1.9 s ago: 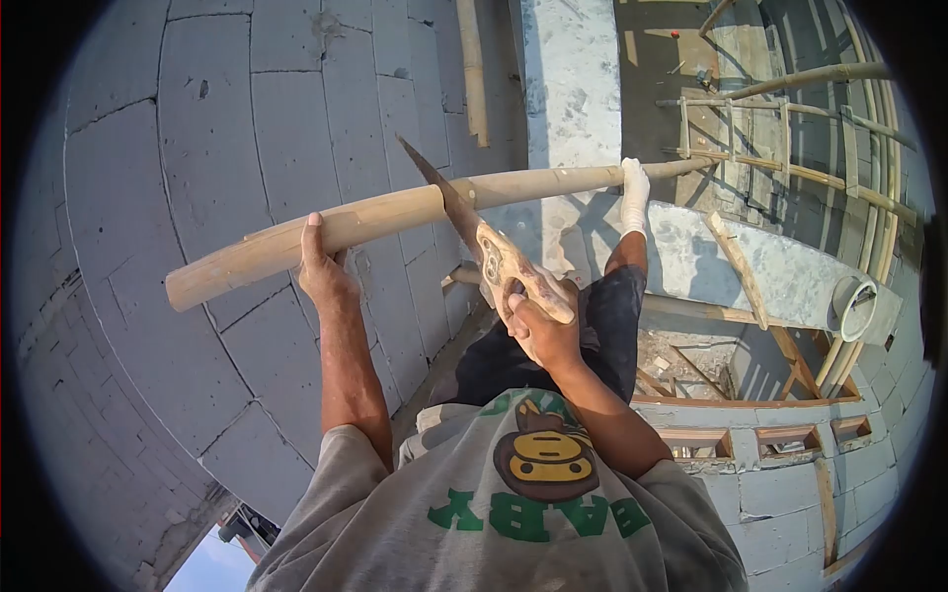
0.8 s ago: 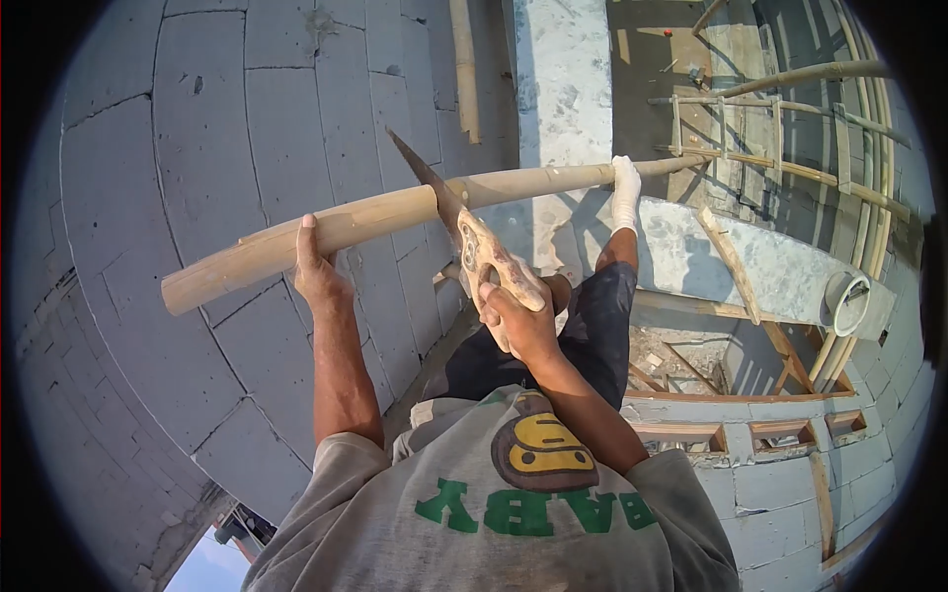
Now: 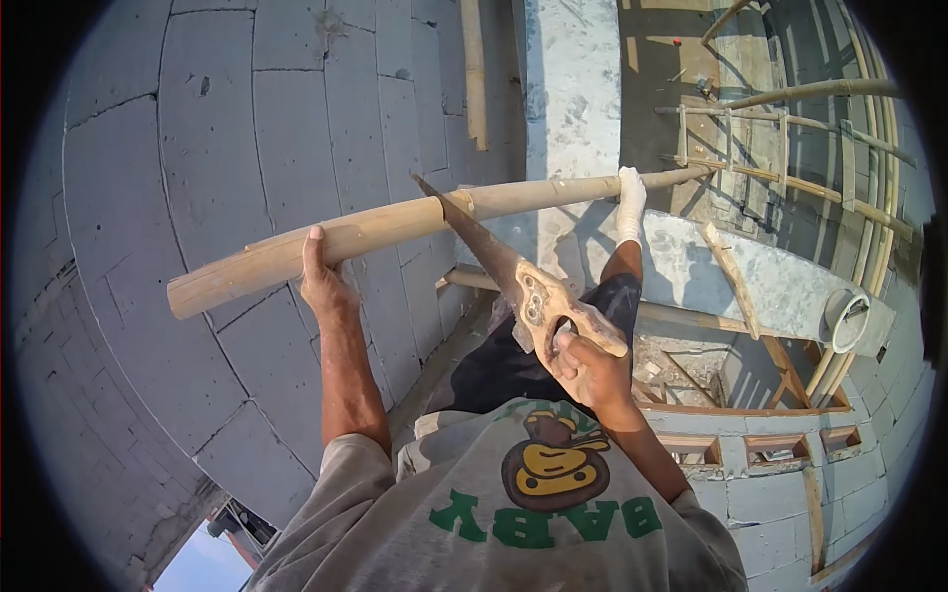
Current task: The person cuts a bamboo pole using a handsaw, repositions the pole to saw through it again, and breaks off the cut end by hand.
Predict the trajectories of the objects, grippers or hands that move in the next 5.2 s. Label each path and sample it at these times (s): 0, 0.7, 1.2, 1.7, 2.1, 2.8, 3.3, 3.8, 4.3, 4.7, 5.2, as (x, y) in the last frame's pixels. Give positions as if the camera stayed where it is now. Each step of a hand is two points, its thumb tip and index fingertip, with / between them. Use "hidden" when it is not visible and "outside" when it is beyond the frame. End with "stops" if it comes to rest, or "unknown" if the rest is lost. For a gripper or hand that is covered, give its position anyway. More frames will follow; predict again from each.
bamboo pole with a notched end: (462, 206) (470, 204) (462, 204) (461, 204) (471, 206) (464, 201) (472, 198) (437, 208) (442, 206) (447, 207) (465, 199)
handsaw with a wooden handle: (524, 289) (490, 253) (520, 292) (548, 316) (480, 234) (537, 308) (483, 229) (505, 223) (511, 223) (516, 239) (535, 299)
left hand: (315, 232)/(320, 228) (314, 231)/(319, 225) (318, 239)/(322, 227) (320, 243)/(324, 228) (325, 253)/(326, 230) (321, 241)/(325, 222) (319, 244)/(325, 224) (322, 242)/(327, 220) (321, 240)/(327, 220) (413, 280)/(380, 247) (372, 243)/(370, 211)
right hand: (557, 329)/(549, 308) (532, 298)/(524, 285) (549, 327)/(542, 299) (571, 355)/(562, 327) (509, 275)/(506, 264) (567, 351)/(561, 324) (528, 279)/(523, 263) (561, 252)/(561, 251) (567, 257)/(561, 247) (556, 277)/(545, 264) (569, 353)/(559, 328)

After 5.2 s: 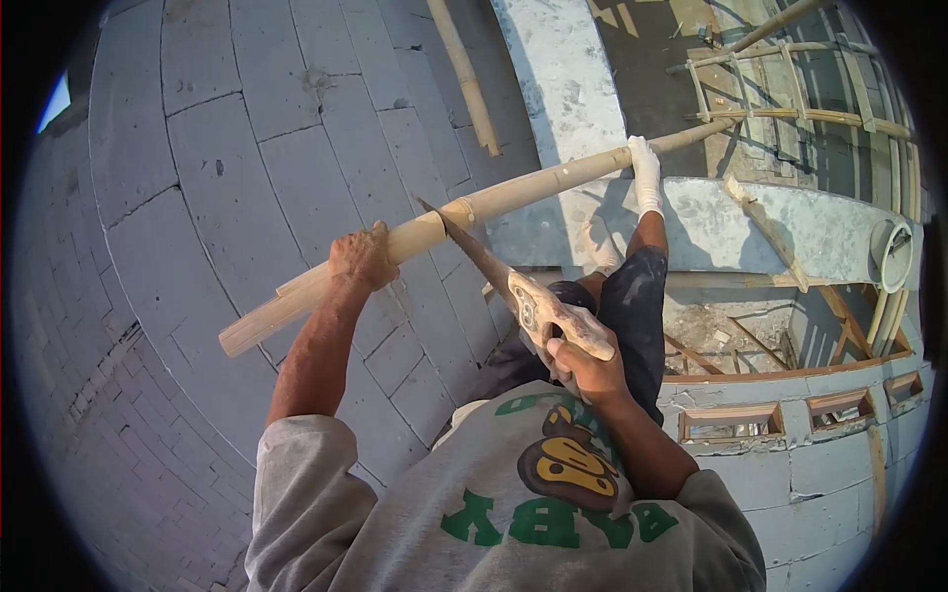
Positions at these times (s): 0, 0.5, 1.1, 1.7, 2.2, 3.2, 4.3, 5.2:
handsaw with a wooden handle: (518, 296) (537, 311) (467, 240) (517, 290) (468, 240) (458, 233) (536, 274) (529, 265)
right hand: (557, 342)/(548, 319) (548, 339)/(541, 313) (504, 296)/(499, 284) (537, 326)/(530, 306) (512, 280)/(505, 272) (501, 267)/(497, 258) (578, 305)/(568, 286) (592, 293)/(590, 284)

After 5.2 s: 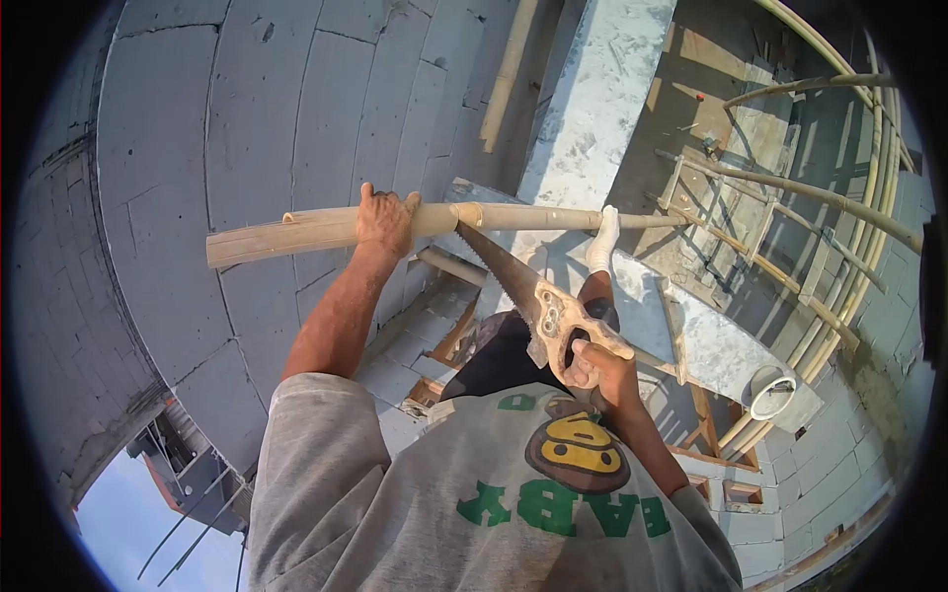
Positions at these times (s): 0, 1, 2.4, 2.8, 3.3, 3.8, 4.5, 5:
bamboo pole with a notched end: (467, 216) (393, 255) (418, 342) (441, 370) (474, 289) (448, 250) (437, 246) (444, 250)
handsaw with a wooden handle: (544, 305) (583, 413) (613, 436) (655, 467) (619, 382) (580, 357) (459, 295) (440, 299)
left hand: (399, 229)/(409, 208) (320, 237)/(310, 202) (383, 347)/(365, 249) (392, 351)/(370, 269) (331, 247)/(313, 223) (307, 252)/(293, 236) (316, 277)/(308, 281) (313, 295)/(287, 298)
right hand: (583, 347)/(580, 338) (581, 453)/(599, 429) (599, 470)/(620, 452) (630, 490)/(650, 478) (601, 425)/(621, 405) (578, 404)/(590, 380) (463, 350)/(478, 323) (433, 359)/(441, 347)

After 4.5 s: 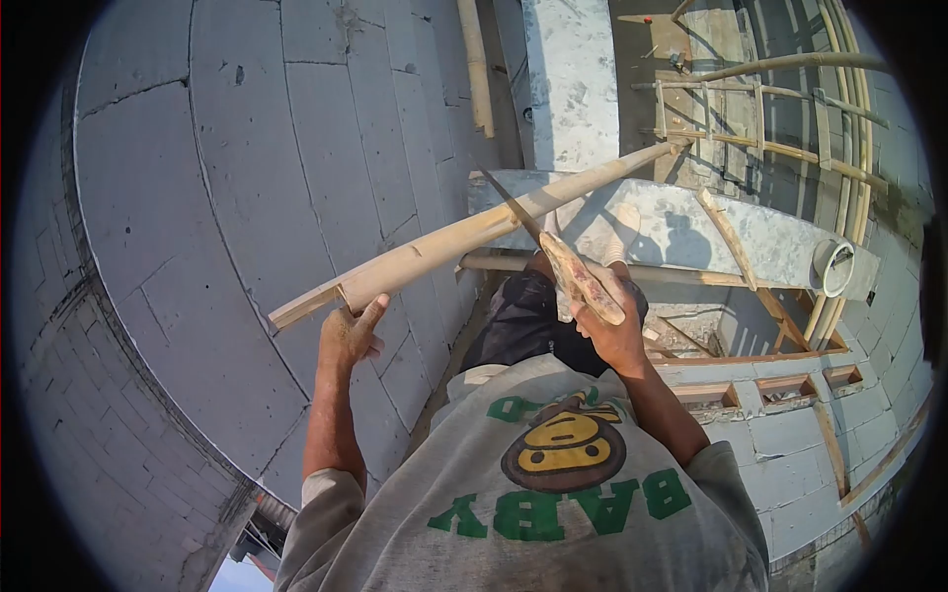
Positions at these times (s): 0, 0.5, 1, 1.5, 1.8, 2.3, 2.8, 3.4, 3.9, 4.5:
handsaw with a wooden handle: (551, 252) (530, 267) (542, 275) (510, 274) (501, 276) (507, 266) (505, 262) (496, 245) (499, 253) (509, 270)
left hand: (384, 297)/(373, 308) (388, 316)/(358, 331) (442, 272)/(421, 237) (441, 275)/(424, 244) (457, 254)/(426, 241) (473, 232)/(439, 244) stops
right hand: (578, 306)/(580, 274) (546, 334)/(549, 317) (559, 340)/(563, 318) (531, 341)/(532, 329) (520, 342)/(522, 322) (528, 327)/(530, 297) (524, 325)/(528, 296) (515, 308)/(515, 286) (521, 321)/(523, 299) (524, 325)/(523, 303)

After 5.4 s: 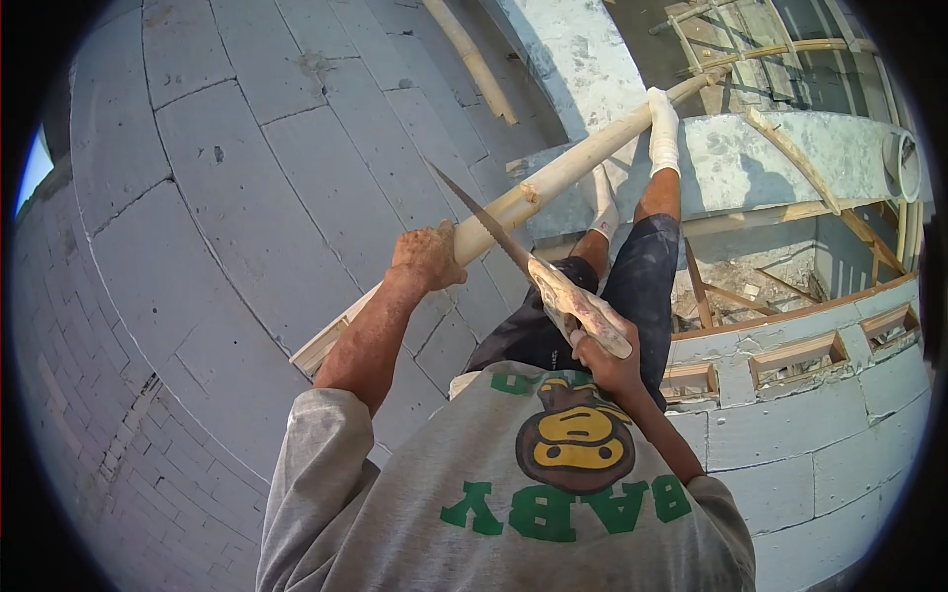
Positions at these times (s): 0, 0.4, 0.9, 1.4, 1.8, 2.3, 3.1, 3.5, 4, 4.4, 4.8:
handsaw with a wooden handle: (538, 271) (541, 280) (543, 283) (509, 254) (511, 255) (498, 240) (495, 237) (508, 247) (570, 303) (542, 280) (513, 249)
left hand: (455, 279)/(444, 243) (457, 278)/(448, 243) (471, 298)/(461, 264) stops
right hand: (572, 338)/(566, 312) (573, 341)/(570, 313) (579, 347)/(577, 327) (554, 318)/(553, 293) (558, 314)/(551, 293) (554, 310)/(549, 283) (553, 305)/(549, 288) (566, 316)/(558, 284) (614, 364)/(611, 327) (593, 342)/(585, 307) (564, 314)/(556, 278)

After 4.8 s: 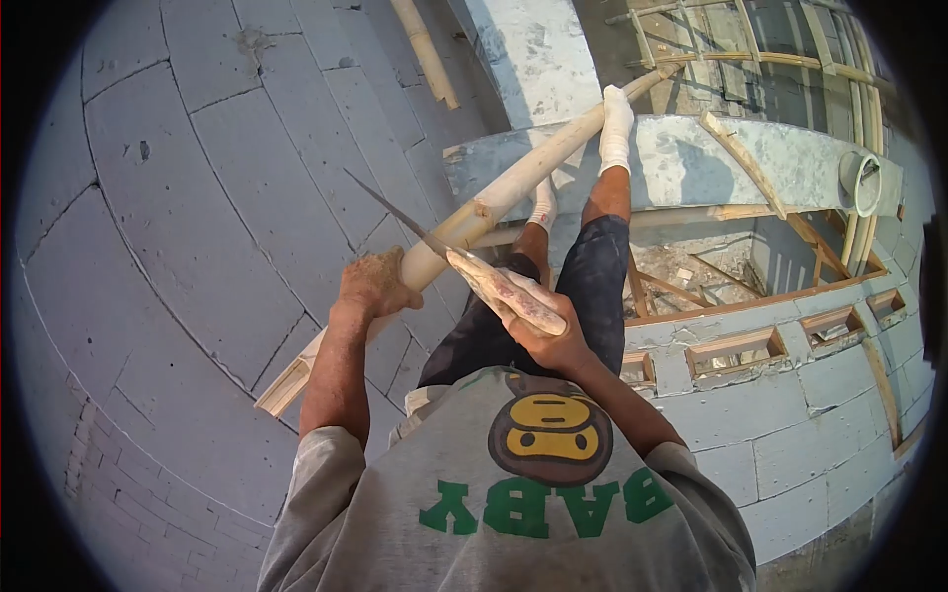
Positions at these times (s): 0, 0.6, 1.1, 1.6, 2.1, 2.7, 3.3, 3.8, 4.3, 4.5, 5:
handsaw with a wooden handle: (456, 260) (534, 339) (425, 241) (458, 265) (505, 309) (438, 253) (512, 307) (436, 246) (458, 255) (501, 277) (462, 263)
right hand: (509, 328)/(502, 291) (569, 391)/(566, 346) (490, 315)/(485, 288) (506, 337)/(507, 307) (542, 356)/(536, 315) (494, 323)/(492, 288) (554, 370)/(548, 328) (488, 300)/(480, 259) (521, 313)/(515, 277) (542, 332)/(537, 289) (531, 327)/(524, 285)

